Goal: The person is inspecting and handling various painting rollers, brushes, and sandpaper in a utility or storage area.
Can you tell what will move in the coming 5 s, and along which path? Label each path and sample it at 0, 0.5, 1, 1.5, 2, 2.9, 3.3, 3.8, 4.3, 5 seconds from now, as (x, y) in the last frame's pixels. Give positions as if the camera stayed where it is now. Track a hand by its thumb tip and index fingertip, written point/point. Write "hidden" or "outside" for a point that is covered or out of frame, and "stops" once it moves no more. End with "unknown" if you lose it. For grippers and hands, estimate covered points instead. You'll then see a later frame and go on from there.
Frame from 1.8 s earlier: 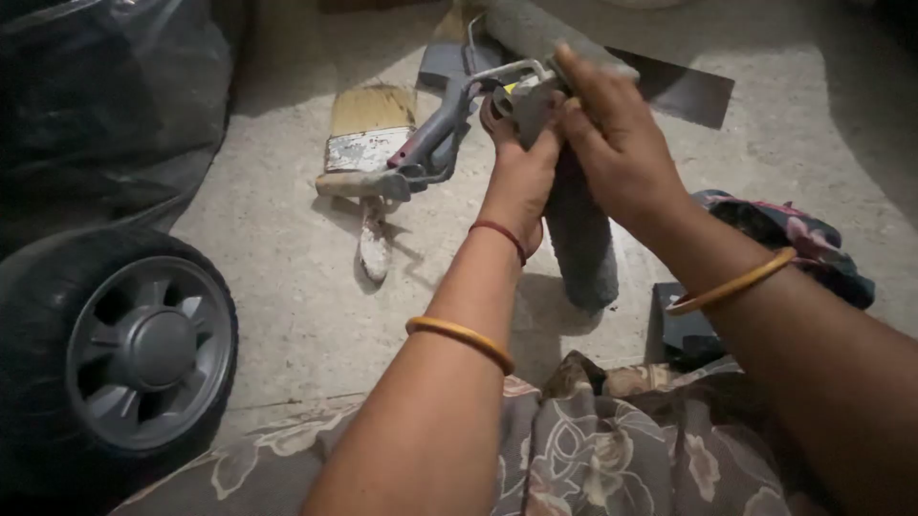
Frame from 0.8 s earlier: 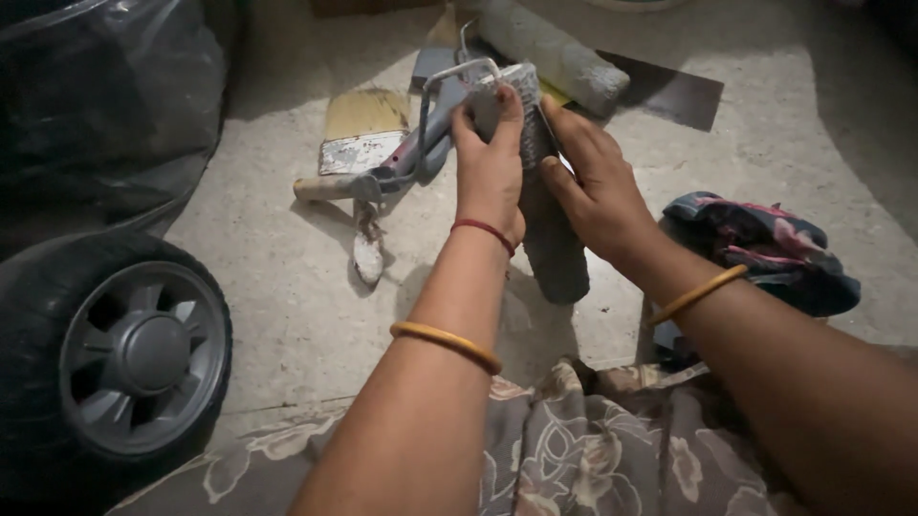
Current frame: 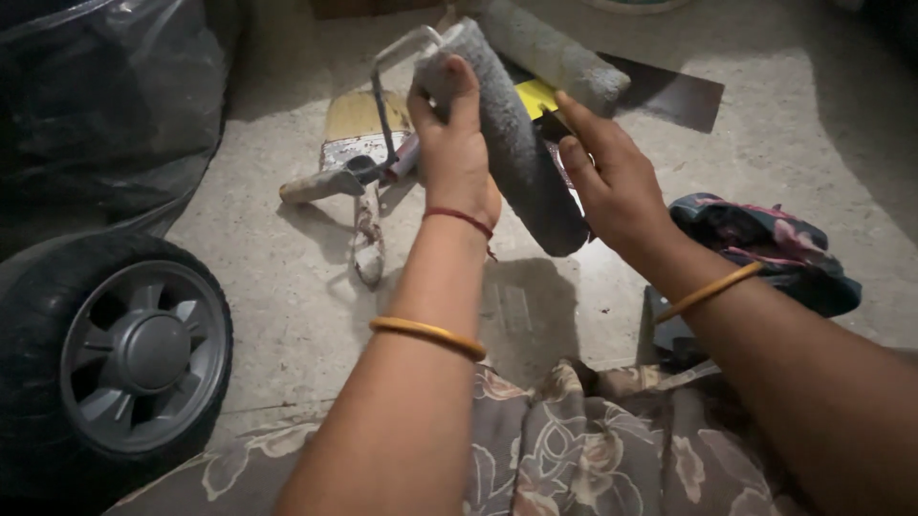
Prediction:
grey paint roller with beige handle: (512, 140) (500, 134) (493, 96) (465, 107) (454, 89) (503, 114) (467, 101) (428, 115) (510, 113) (470, 125)
dark piece of sandpaper: (556, 132) (556, 176) (569, 164) (565, 174) (514, 159) (570, 164) (533, 158) (527, 172) (574, 130) (532, 166)
left hand: (456, 69)/(438, 66) (438, 59)/(430, 66) (510, 86)/(463, 94) (428, 68)/(398, 66) (470, 84)/(433, 85) (475, 73)/(467, 87) (488, 92)/(439, 128) (439, 101)/(412, 114) (509, 117)/(484, 113) (443, 96)/(444, 98)
right hand: (564, 146)/(565, 99) (537, 212)/(557, 149) (527, 191)/(556, 108) (560, 193)/(557, 151) (517, 184)/(520, 118) (531, 180)/(534, 145) (527, 197)/(536, 122) (531, 204)/(525, 149) (559, 131)/(588, 79) (525, 187)/(520, 134)

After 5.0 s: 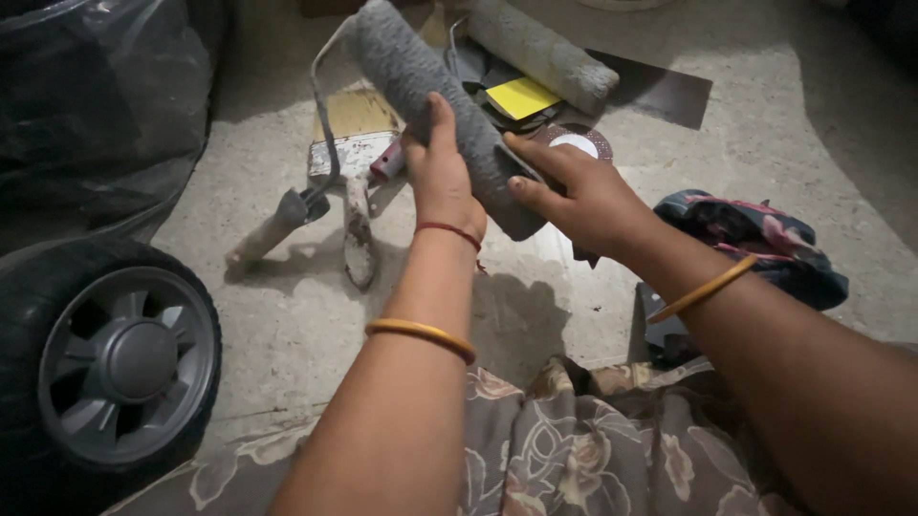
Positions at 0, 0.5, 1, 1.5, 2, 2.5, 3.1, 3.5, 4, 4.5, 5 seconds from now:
grey paint roller with beige handle: (459, 126) (476, 132) (535, 170) (531, 200) (496, 160) (551, 196) (543, 208) (533, 207) (534, 185) (505, 170) (519, 160)
dark piece of sandpaper: (522, 168) (570, 135) (566, 92) (529, 129) (520, 168) (572, 92) (525, 110) (508, 121) (536, 112) (521, 158) (541, 164)
left hand: (431, 97)/(432, 98) (442, 105)/(444, 109) (538, 161)/(496, 117) (486, 124)/(494, 113) (440, 108)/(448, 95) (512, 123)/(499, 111) (513, 128)/(488, 104) (500, 133)/(490, 122) (496, 113)/(494, 107) (451, 108)/(459, 100) (493, 119)/(461, 115)
right hand: (515, 189)/(509, 135) (558, 142)/(562, 117) (547, 106)/(576, 49) (518, 158)/(533, 90) (519, 195)/(523, 130) (554, 99)/(583, 50) (530, 136)/(538, 75) (513, 168)/(519, 99) (538, 136)/(550, 82) (518, 180)/(523, 126) (521, 204)/(540, 118)

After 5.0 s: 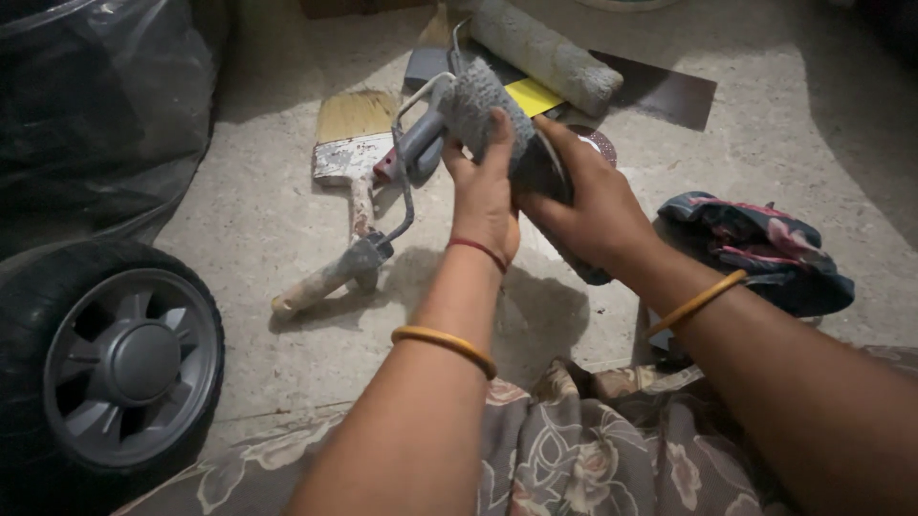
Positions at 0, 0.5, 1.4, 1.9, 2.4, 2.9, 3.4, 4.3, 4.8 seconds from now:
grey paint roller with beige handle: (522, 161) (538, 176) (464, 149) (476, 125) (427, 118) (432, 124) (419, 122) (475, 118) (497, 121)
dark piece of sandpaper: (545, 165) (576, 109) (524, 187) (542, 167) (524, 177) (524, 157) (528, 149) (532, 117) (542, 153)
left hand: (496, 120)/(463, 115) (494, 133)/(512, 127) (410, 124)/(430, 110) (496, 128)/(465, 141) (440, 119)/(426, 127) (446, 123)/(425, 126) (433, 116)/(405, 126) (500, 127)/(454, 128) (451, 81)/(432, 103)
right hand: (525, 206)/(544, 118) (567, 124)/(579, 91) (518, 240)/(512, 145) (530, 212)/(531, 125) (516, 216)/(512, 142) (523, 185)/(515, 122) (540, 169)/(530, 134) (525, 158)/(539, 79) (534, 189)/(544, 104)

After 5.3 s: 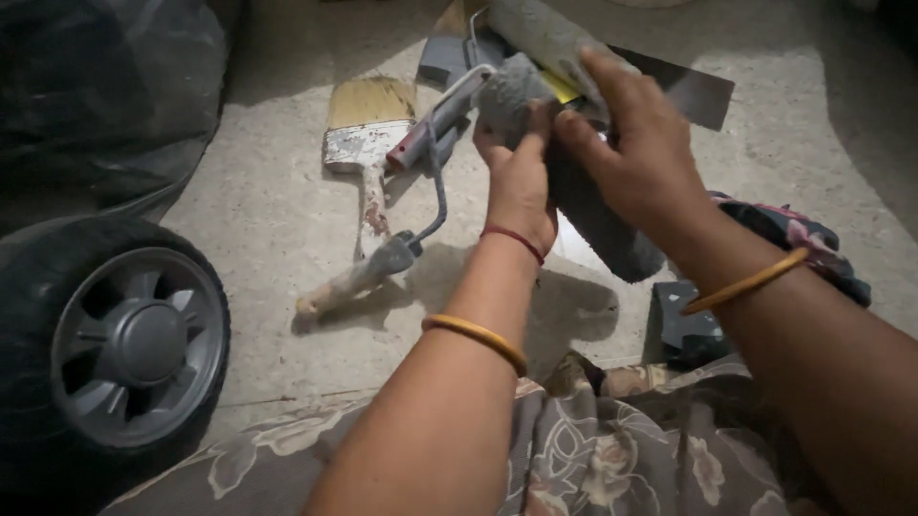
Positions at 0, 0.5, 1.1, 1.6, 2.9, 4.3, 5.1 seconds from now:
grey paint roller with beige handle: (569, 175) (530, 158) (561, 152) (543, 158) (556, 179) (564, 189) (568, 156)
dark piece of sandpaper: (594, 120) (551, 141) (603, 105) (576, 130) (580, 142) (582, 139) (593, 133)
left hand: (538, 107)/(497, 101) (487, 100)/(458, 93) (500, 89)/(511, 70) (464, 87)/(490, 68) (513, 90)/(506, 83) (516, 90)/(521, 85) (533, 82)/(493, 70)
right hand: (565, 120)/(590, 50) (552, 155)/(547, 115) (582, 110)/(599, 66) (558, 144)/(567, 105) (565, 157)/(572, 105) (570, 154)/(572, 98) (556, 180)/(588, 94)

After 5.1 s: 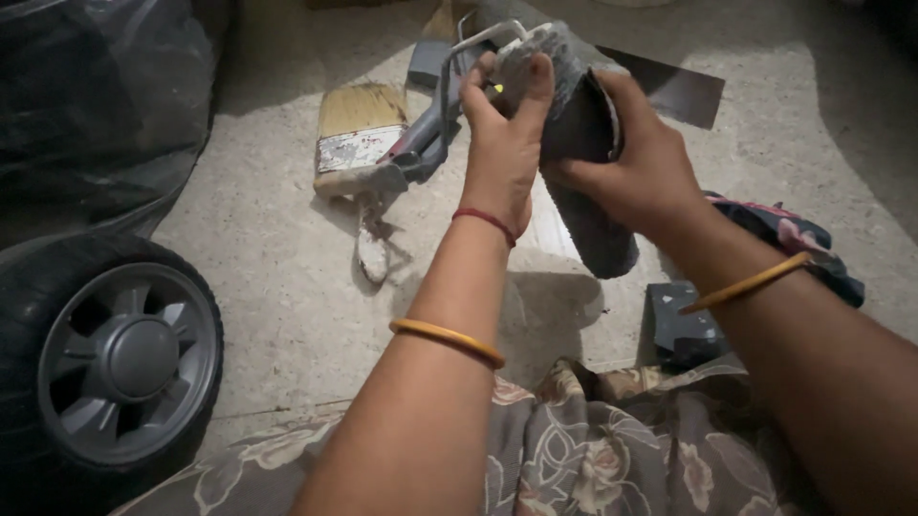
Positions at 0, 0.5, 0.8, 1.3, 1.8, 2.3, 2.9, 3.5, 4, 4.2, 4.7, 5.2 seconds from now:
grey paint roller with beige handle: (571, 146) (583, 143) (578, 151) (591, 149) (559, 118) (588, 107) (409, 269) (390, 241) (396, 253) (398, 250) (636, 181) (626, 177)
dark piece of sandpaper: (597, 123) (615, 119) (614, 130) (643, 74) (562, 79) (588, 57) hidden hidden hidden (504, 145) (525, 112) (546, 77)
left hand: (536, 70)/(494, 57) (511, 30)/(443, 13) (495, 31)/(457, 40) (507, 93)/(505, 83) (532, 101)/(531, 88) (528, 111)/(533, 117) (537, 104)/(545, 85) (485, 74)/(521, 75) (519, 131)/(530, 141) (519, 137)/(532, 114) (551, 99)/(554, 90) (535, 128)/(541, 112)
right hand: (559, 171)/(592, 83) (572, 176)/(595, 75) (584, 193)/(592, 94) (599, 141)/(644, 34) (551, 152)/(572, 41) (571, 125)/(587, 24) (582, 100)/(562, 24) (537, 104)/(521, 94) (565, 87)/(563, 80) (548, 137)/(527, 125) (575, 72)/(581, 52) (564, 100)/(559, 78)

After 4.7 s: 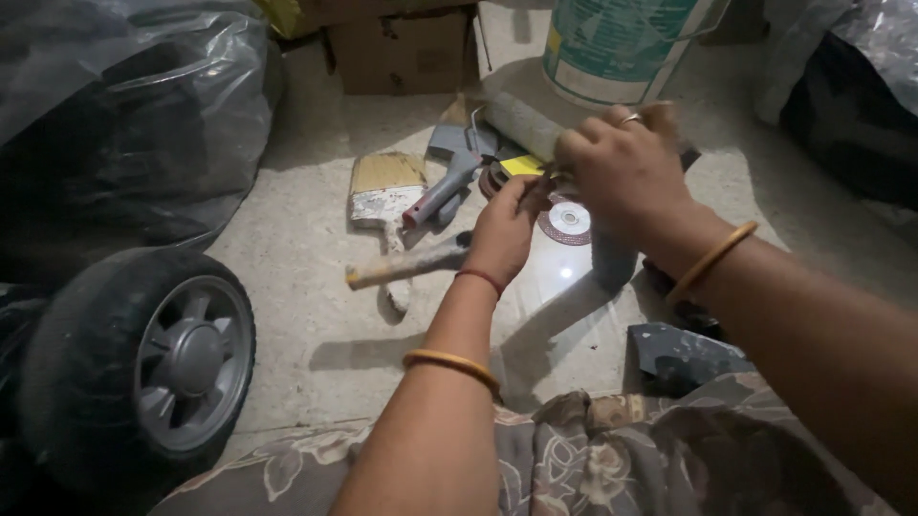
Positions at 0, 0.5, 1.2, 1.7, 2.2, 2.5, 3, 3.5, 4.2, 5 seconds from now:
grey paint roller with beige handle: (614, 258) (605, 255) (609, 256) (663, 196) (673, 166) (665, 183) (636, 268) (644, 289) (653, 162) (636, 49)
dark piece of sandpaper: (526, 201) (542, 177) hidden hidden hidden hidden hidden hidden hidden (540, 191)
left hand: (545, 192)/(547, 185) (532, 213)/(537, 201) (523, 218)/(523, 214) (514, 206)/(514, 212) (518, 213)/(511, 219) (518, 217)/(508, 218) (509, 218)/(513, 225) (527, 220)/(520, 229) (508, 198)/(509, 210) (525, 158)/(527, 177)
right hand: (565, 175)/(569, 161) (556, 194)/(552, 178) (565, 181)/(558, 177) (558, 206)/(539, 200) (578, 188)/(556, 180) (568, 213)/(548, 200) (580, 179)/(562, 167) (592, 187)/(564, 163) (561, 211)/(543, 174) (534, 204)/(534, 171)

